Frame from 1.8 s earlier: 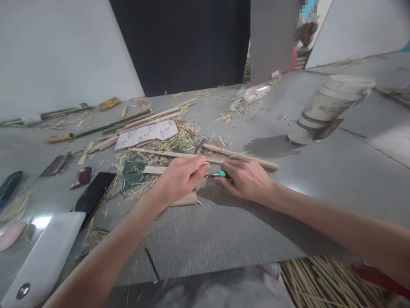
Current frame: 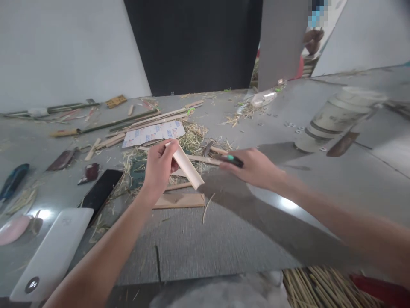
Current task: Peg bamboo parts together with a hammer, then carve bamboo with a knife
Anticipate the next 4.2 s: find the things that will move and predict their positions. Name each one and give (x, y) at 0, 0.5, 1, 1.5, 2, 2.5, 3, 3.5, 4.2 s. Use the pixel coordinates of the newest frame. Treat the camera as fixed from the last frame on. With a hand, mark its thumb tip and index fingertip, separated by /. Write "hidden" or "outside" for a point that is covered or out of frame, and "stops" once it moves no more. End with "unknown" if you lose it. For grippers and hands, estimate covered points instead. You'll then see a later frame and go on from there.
green and black utility knife: (231, 159) (226, 169) (234, 153) (221, 173) (229, 188) (249, 149) (218, 195) (223, 186) (262, 134)
short curved bamboo piece: (186, 165) (201, 171) (197, 158) (199, 167) (205, 182) (194, 197) (194, 191) (196, 190) (186, 211)
left hand: (177, 143)/(174, 158) (201, 158)/(198, 166) (201, 160)/(204, 173) (204, 174)/(204, 190) (207, 194)/(209, 221) (197, 206)/(203, 225) (197, 201)/(201, 225) (200, 200)/(206, 219) (189, 224)/(197, 234)
right hand: (219, 163)/(233, 170) (207, 180)/(215, 185) (221, 155)/(235, 165) (222, 176)/(225, 173) (227, 194)/(232, 186) (251, 150)/(257, 155) (220, 199)/(220, 193) (223, 192)/(230, 183) (259, 134)/(261, 147)

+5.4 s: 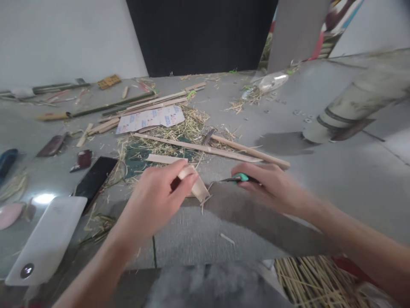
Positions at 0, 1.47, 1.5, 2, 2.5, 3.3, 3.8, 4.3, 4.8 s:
green and black utility knife: (242, 177) (232, 175) (233, 175) (233, 174) (250, 141) (226, 170) (213, 180) (212, 177) (226, 168)
short curved bamboo piece: (196, 184) (220, 165) (220, 165) (221, 166) (185, 151) (186, 162) (189, 169) (175, 162) (170, 153)
left hand: (197, 174)/(189, 190) (222, 165)/(212, 176) (222, 165)/(211, 176) (222, 163)/(211, 174) (181, 134)/(178, 144) (190, 143)/(188, 154) (196, 145)/(188, 173) (179, 129)/(185, 157) (171, 118)/(174, 146)
right hand: (238, 182)/(235, 181) (230, 178)/(240, 174) (231, 177)/(240, 174) (230, 177)/(238, 173) (232, 149)/(243, 154) (211, 180)/(231, 181) (204, 185)/(223, 184) (201, 182)/(225, 181) (216, 172)/(239, 178)

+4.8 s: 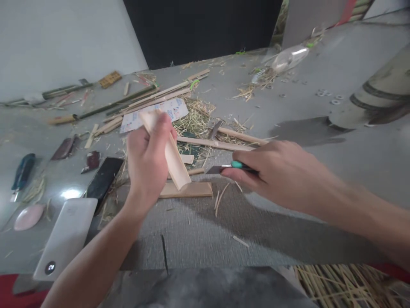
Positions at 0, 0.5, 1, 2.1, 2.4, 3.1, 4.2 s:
green and black utility knife: (236, 165) (220, 195) (244, 146) (263, 133) (239, 147) (229, 157) (244, 130)
short curved bamboo piece: (171, 152) (154, 146) (208, 183) (210, 163) (205, 158) (204, 162) (200, 172)
left hand: (169, 112)/(176, 144) (154, 103)/(168, 138) (218, 166)/(210, 175) (218, 157)/(216, 169) (214, 154)/(213, 163) (221, 159)/(211, 170) (205, 149)/(209, 167)
right hand: (226, 171)/(253, 176) (213, 197)/(232, 196) (228, 150)/(238, 161) (248, 136)/(261, 150) (240, 151)/(235, 152) (232, 160)/(230, 151) (241, 134)/(244, 131)

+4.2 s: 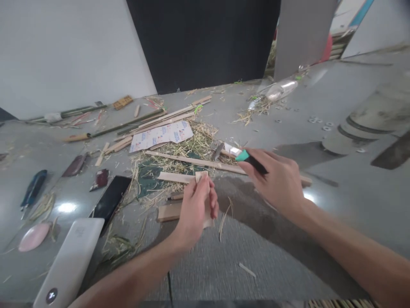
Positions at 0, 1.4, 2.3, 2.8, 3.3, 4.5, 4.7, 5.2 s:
green and black utility knife: (243, 157) (242, 166) (239, 166) (242, 172) (245, 175) (236, 179) (238, 223) (232, 206)
short curved bamboo piece: (204, 195) (189, 175) (193, 177) (199, 178) (203, 180) (194, 178) stops
left hand: (209, 174)/(212, 190) (190, 161)/(194, 165) (196, 166)/(200, 174) (202, 169)/(206, 179) (206, 171)/(211, 180) (199, 169)/(200, 169) stops
right hand: (242, 161)/(244, 157) (241, 167)/(239, 174) (237, 168)/(231, 170) (241, 176)/(232, 169) (243, 178)/(237, 177) (235, 182)/(233, 179) (236, 237)/(239, 220) (231, 210)/(235, 201)

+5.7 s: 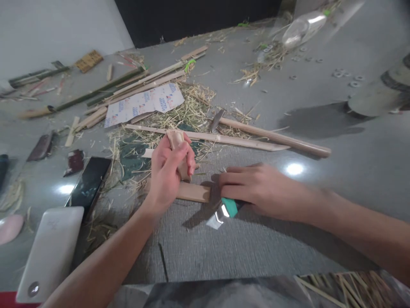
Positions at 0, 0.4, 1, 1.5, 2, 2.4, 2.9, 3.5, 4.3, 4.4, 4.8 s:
green and black utility knife: (229, 207) (240, 168) (254, 151) (258, 149) (259, 151) (259, 149) (267, 142) (258, 154) (245, 157) stops
short curved bamboo piece: (179, 153) (178, 153) (201, 167) (192, 159) (196, 160) (195, 167) (187, 167) (192, 164) (202, 169) (203, 170) (208, 176)
thin bamboo slivers: (223, 193) (224, 186) (225, 176) (226, 170) (226, 177) (224, 169) (225, 160) (222, 172) stops
left hand: (189, 140)/(192, 145) (188, 140)/(190, 143) (225, 171)/(223, 174) (213, 158)/(210, 163) (211, 161)/(209, 169) (210, 165)/(215, 165) (213, 166)/(219, 162) (221, 168)/(217, 171) (217, 170)/(209, 180) (218, 169)/(210, 180) (214, 172)/(212, 182)
right hand: (237, 190)/(226, 199) (241, 170)/(240, 170) (229, 176)/(232, 170) (232, 168)/(235, 166) (232, 176)/(235, 171) (232, 170)/(234, 164) (237, 161)/(242, 157) (230, 170)/(236, 170) (231, 175)/(235, 179) (231, 177)/(233, 182) (227, 181)/(231, 184)

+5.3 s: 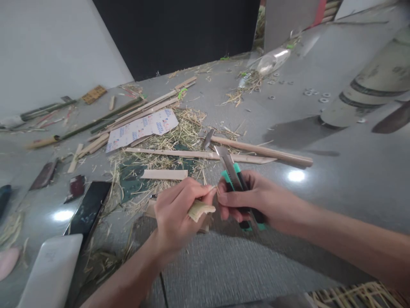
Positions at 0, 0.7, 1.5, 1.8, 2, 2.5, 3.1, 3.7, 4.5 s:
green and black utility knife: (235, 181) (248, 157) (231, 175) (226, 180) (225, 179) (223, 177) (232, 167) (225, 184) (225, 188)
short curved bamboo piece: (201, 210) (187, 186) (193, 176) (195, 181) (195, 183) (193, 181) (192, 184) (197, 187) (198, 185)
thin bamboo slivers: (214, 188) (205, 178) hidden hidden hidden hidden hidden hidden hidden
left hand: (210, 192)/(214, 198) (211, 183)/(210, 176) (199, 169)/(202, 187) (203, 184)/(203, 191) (212, 183)/(207, 187) (214, 180)/(205, 188) (211, 183)/(200, 191) (227, 195)/(210, 191) (227, 195)/(205, 200)
right hand: (216, 203)/(224, 209) (226, 173)/(233, 175) (230, 182)/(231, 176) (225, 189)/(224, 178) (225, 186)/(223, 174) (223, 182)/(224, 168) (228, 175)/(228, 163) (225, 190)/(219, 176) (225, 199)/(221, 179)

